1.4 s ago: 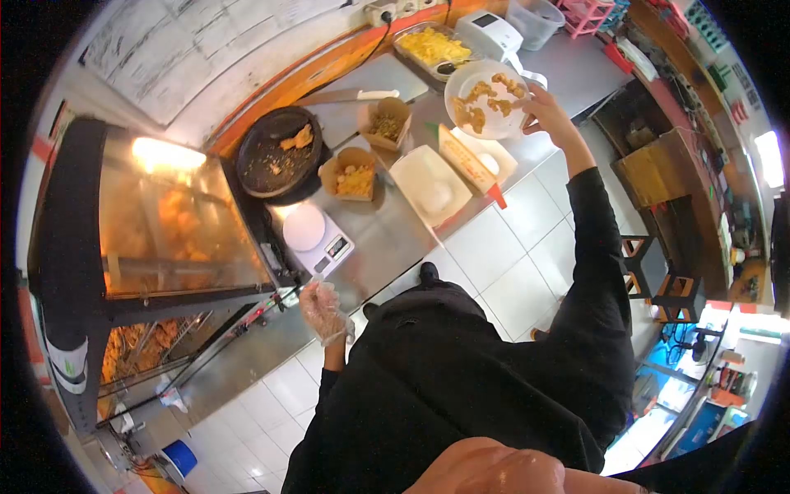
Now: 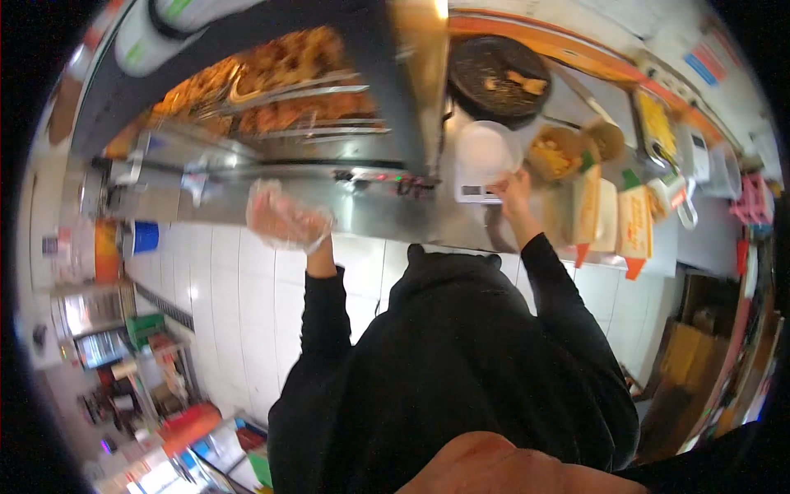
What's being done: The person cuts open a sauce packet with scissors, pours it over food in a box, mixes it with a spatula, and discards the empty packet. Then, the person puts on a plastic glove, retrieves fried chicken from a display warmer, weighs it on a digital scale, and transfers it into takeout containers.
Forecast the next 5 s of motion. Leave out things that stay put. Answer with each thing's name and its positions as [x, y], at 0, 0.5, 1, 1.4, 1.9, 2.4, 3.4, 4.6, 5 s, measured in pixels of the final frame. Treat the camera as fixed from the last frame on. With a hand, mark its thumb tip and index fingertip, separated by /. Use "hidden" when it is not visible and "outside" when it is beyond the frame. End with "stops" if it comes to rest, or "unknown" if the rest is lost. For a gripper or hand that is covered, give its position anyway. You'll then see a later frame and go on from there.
handful of fried chicken bits: hidden hidden hidden [340, 49] [359, 140] [472, 134] stops
small fried chicken piece: hidden hidden hidden hidden hidden hidden [340, 60] hidden [496, 158]
left hand: [306, 201]/[273, 194] [300, 56]/[290, 54] [320, 34]/[316, 29] [315, 31]/[315, 21] [361, 159]/[350, 136] [482, 157]/[480, 141] [305, 52]/[299, 53] [480, 146]/[477, 139] [336, 103]/[313, 90]
right hand: [504, 167]/[511, 163] [531, 194]/[546, 192] [523, 198]/[536, 193] [522, 196]/[533, 192] [522, 198]/[532, 193] [518, 198]/[526, 193] [517, 196]/[525, 191] [514, 198]/[517, 195] [512, 198]/[514, 196]

